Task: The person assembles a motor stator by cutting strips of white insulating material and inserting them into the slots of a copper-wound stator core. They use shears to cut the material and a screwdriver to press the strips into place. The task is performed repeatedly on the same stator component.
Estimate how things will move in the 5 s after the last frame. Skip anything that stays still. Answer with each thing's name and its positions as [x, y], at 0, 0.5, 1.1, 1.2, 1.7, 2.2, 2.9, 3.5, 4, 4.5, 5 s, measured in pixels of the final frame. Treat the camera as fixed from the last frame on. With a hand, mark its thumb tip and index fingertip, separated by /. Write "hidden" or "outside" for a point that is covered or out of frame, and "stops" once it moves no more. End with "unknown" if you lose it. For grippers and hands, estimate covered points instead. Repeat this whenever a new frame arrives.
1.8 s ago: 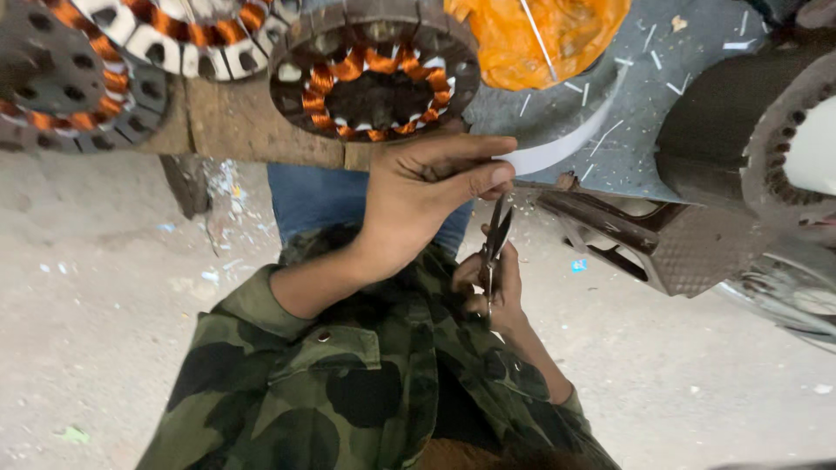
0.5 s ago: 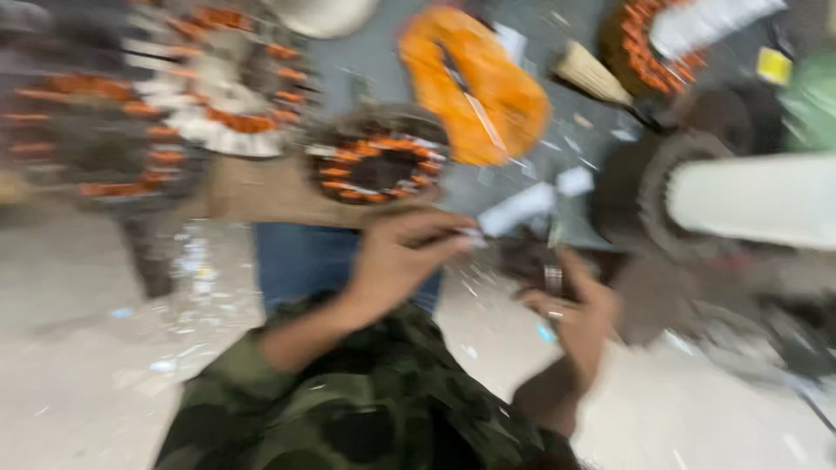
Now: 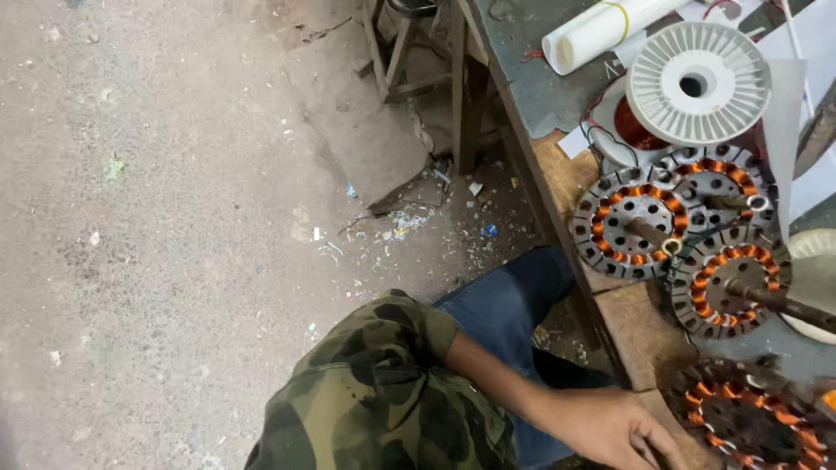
copper-wound stator with white slot liners: [751, 420] [751, 420] [723, 464] outside outside outside outside outside outside outside outside
left hand: outside outside outside/[767, 468] outside outside outside outside outside outside outside outside

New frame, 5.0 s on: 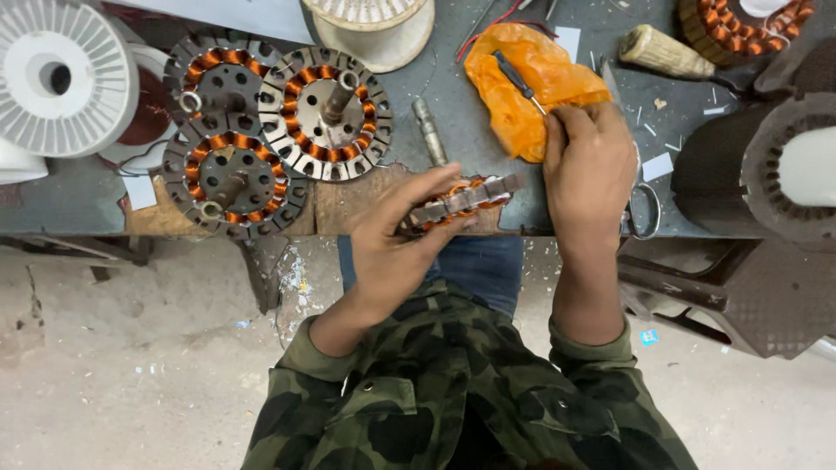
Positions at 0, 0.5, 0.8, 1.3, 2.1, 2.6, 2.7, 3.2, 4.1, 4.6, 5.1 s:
copper-wound stator with white slot liners: [460, 204] [473, 206] [473, 204] [484, 203] [453, 193] [467, 201] [469, 202] [450, 176] [501, 176] stops
large metal shears: [640, 196] [640, 196] [640, 196] [640, 196] [640, 196] [640, 196] [640, 196] [640, 196] [647, 185] [604, 326] [578, 301]
black-handled screwdriver: [526, 91] [617, 111] [704, 193] [596, 228] [615, 228] [600, 227] [595, 250] [545, 88] [559, 98] stops
long white insulation strip: [656, 166] [656, 166] [656, 166] [656, 166] [656, 166] [656, 166] [656, 166] [656, 166] [596, 223] [625, 202] [641, 212]
left hand: [465, 222]/[449, 168] [484, 235]/[479, 175] [483, 232]/[480, 174] [495, 235]/[491, 176] [457, 206]/[449, 167] [466, 226]/[459, 185] [467, 226]/[460, 187] [447, 172]/[437, 140] [537, 260]/[560, 239] [572, 238]/[574, 206] [590, 230]/[586, 195]
right hand: [553, 118]/[561, 108] [591, 118]/[607, 110] [660, 178]/[686, 173] [564, 224]/[600, 210] [571, 224]/[608, 212] [549, 219]/[593, 209] [534, 242]/[569, 227] [554, 112]/[581, 82] [642, 237]/[675, 191] [557, 341]/[597, 297] [554, 343]/[568, 267]

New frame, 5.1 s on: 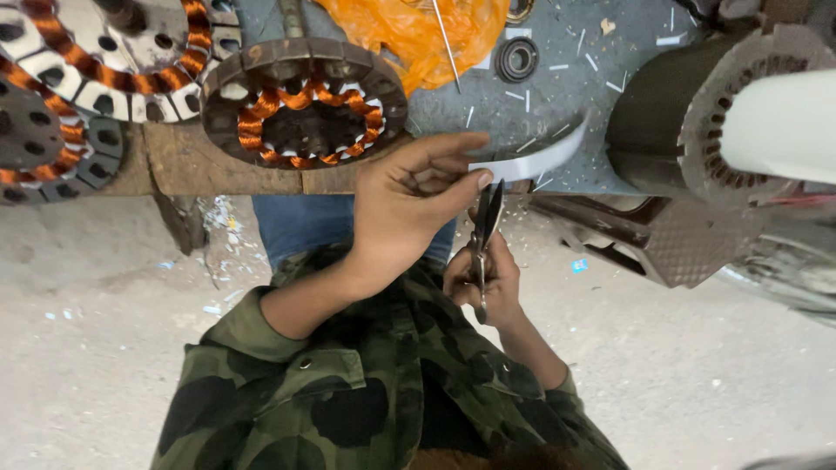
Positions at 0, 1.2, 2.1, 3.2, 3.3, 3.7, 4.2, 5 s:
copper-wound stator with white slot liners: [304, 107] [304, 107] [304, 107] [304, 107] [304, 107] [304, 107] [315, 157] [335, 184]
large metal shears: [482, 248] [503, 230] [493, 221] [545, 88] [545, 96] stops
long white insulation strip: [538, 159] [515, 113] stops
small white insulation piece: hidden [500, 152] [499, 154] [433, 198] [433, 204] [450, 188] [416, 199] [357, 217]
left hand: [480, 178]/[479, 134] [496, 165]/[501, 116] [498, 164]/[499, 114] [413, 207]/[426, 169] [414, 213]/[425, 175] [323, 133]/[234, 57] [323, 190]/[306, 120] [333, 233]/[321, 173]
right hand: [454, 293]/[476, 211] [476, 268]/[498, 193] [462, 253]/[484, 192] [551, 145]/[567, 98] [518, 173]/[515, 139] [462, 189]/[469, 176] [424, 204]/[438, 197] [366, 227]/[368, 216]

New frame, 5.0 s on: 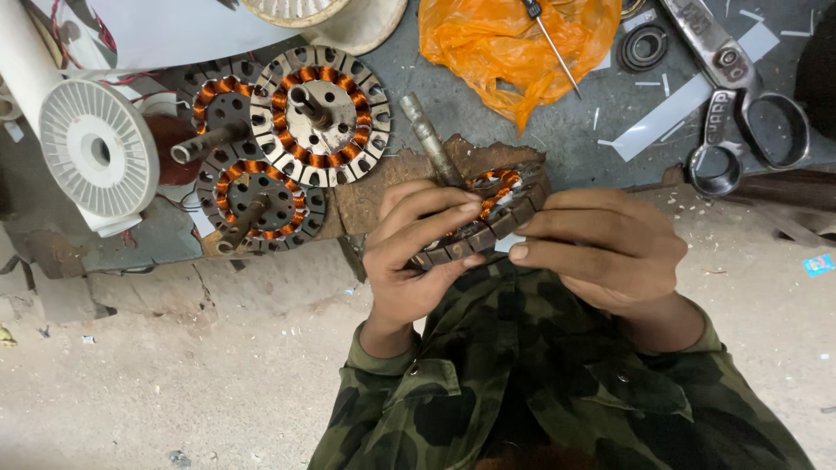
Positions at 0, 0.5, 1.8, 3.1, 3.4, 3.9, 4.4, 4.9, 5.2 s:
copper-wound stator with white slot liners: [486, 217] [490, 220] [493, 224] [494, 204] [489, 230] [497, 252] [495, 222] [508, 211] [493, 200]
small white insulation piece: [509, 243] [510, 241] [492, 254] hidden hidden hidden hidden hidden hidden
left hand: [488, 260]/[471, 207] [483, 252]/[476, 212] [489, 261]/[479, 211] [479, 244]/[478, 192] [497, 270]/[467, 187] [506, 284]/[474, 223] [512, 265]/[465, 177] [520, 252]/[474, 168] [489, 233]/[436, 162]
right hand: [520, 251]/[520, 240] [519, 260]/[510, 242] [521, 270]/[497, 243] [528, 254]/[506, 229] [499, 244]/[526, 186] [506, 248]/[519, 228] [522, 250]/[550, 238] [524, 223]/[531, 227] [537, 206]/[540, 211]

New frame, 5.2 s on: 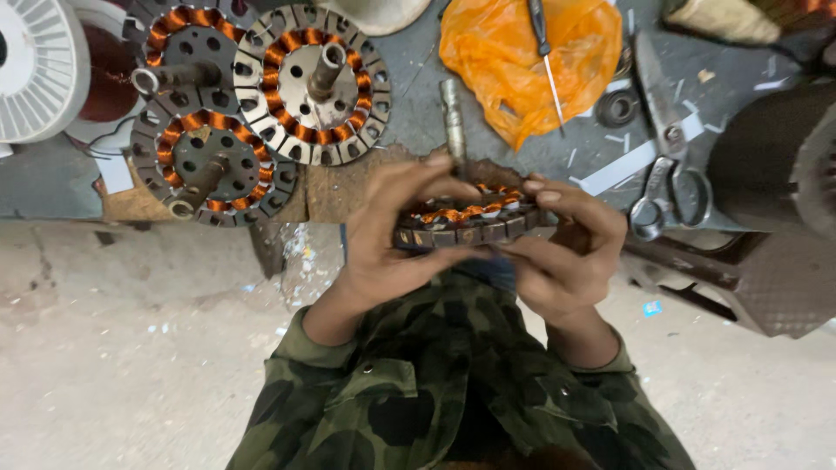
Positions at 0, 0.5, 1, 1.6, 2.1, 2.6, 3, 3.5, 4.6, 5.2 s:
copper-wound stator with white slot liners: [468, 217] [467, 182] [486, 195] [499, 192] [489, 185] [484, 182] [466, 142] [480, 155] stops
large metal shears: [669, 144] [669, 144] [669, 144] [669, 144] [669, 144] [669, 144] [669, 144] [689, 168] [570, 309] [584, 269]
black-handled screwdriver: [546, 55] [532, 54] [737, 189] [628, 246] [672, 248] [563, 300] [598, 56] [614, 95] stops
long white insulation strip: [631, 161] [631, 161] [631, 161] [631, 161] [631, 161] [631, 161] [631, 161] [631, 161] [689, 191] [686, 197]
left hand: [466, 247]/[438, 170] [453, 209]/[440, 170] [491, 231]/[493, 163] [510, 230]/[509, 165] [497, 208]/[494, 162] [498, 202]/[489, 157] [469, 138]/[460, 101] [518, 259]/[539, 255] [578, 223]/[582, 191] [611, 209]/[612, 176]
right hand: [509, 229]/[515, 235] [550, 82]/[564, 78] [678, 153]/[713, 139] [581, 206]/[633, 210] [617, 223]/[663, 218] [534, 247]/[547, 250] [579, 78]/[610, 39] [667, 200]/[689, 176] [532, 332]/[565, 278] [551, 315]/[572, 239]

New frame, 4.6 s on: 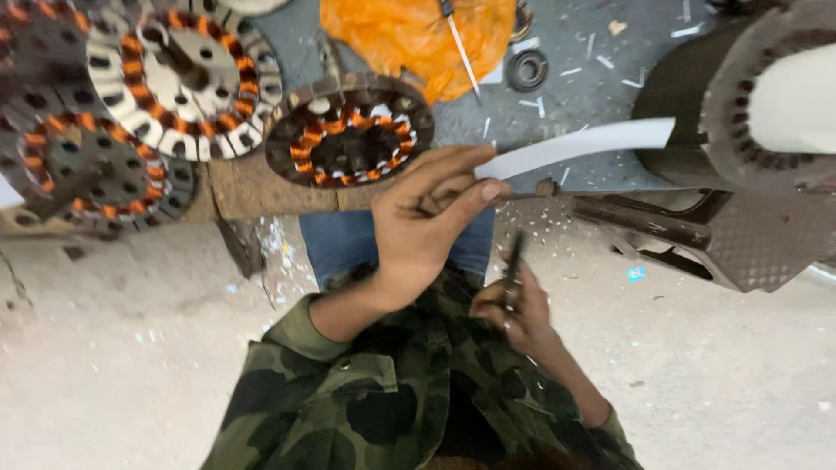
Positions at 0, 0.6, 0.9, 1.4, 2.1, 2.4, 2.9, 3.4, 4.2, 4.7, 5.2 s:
copper-wound stator with white slot liners: [349, 132] [349, 132] [349, 132] [349, 132] [349, 132] [349, 132] [349, 132] [349, 132] [353, 151] [370, 190] [375, 196]
large metal shears: [512, 281] [522, 239] [524, 238] [538, 234] [519, 229] [516, 229] [594, 141] [556, 96] stops
long white insulation strip: [575, 142] [584, 149] [583, 124] [533, 120] stops
small white insulation piece: hidden hidden [521, 156] [526, 161] [520, 160] [521, 158] [507, 197] [469, 209] [492, 189] [398, 214] [392, 227]
left hand: [484, 189]/[483, 155] [519, 171]/[516, 137] [522, 166]/[518, 135] [524, 173]/[523, 127] [516, 168]/[515, 121] [522, 166]/[520, 122] [497, 200]/[509, 177] [452, 220]/[459, 185] [360, 178]/[342, 114] [362, 227]/[346, 175] [369, 233]/[354, 183]
right hand: [482, 307]/[511, 250] [499, 288]/[514, 210] [499, 280]/[515, 208] [512, 288]/[529, 204] [493, 271]/[518, 195] [494, 262]/[518, 196] [555, 180]/[641, 114] [492, 212]/[494, 183] [496, 191]/[517, 182] [409, 242]/[400, 227] [402, 236]/[397, 229]

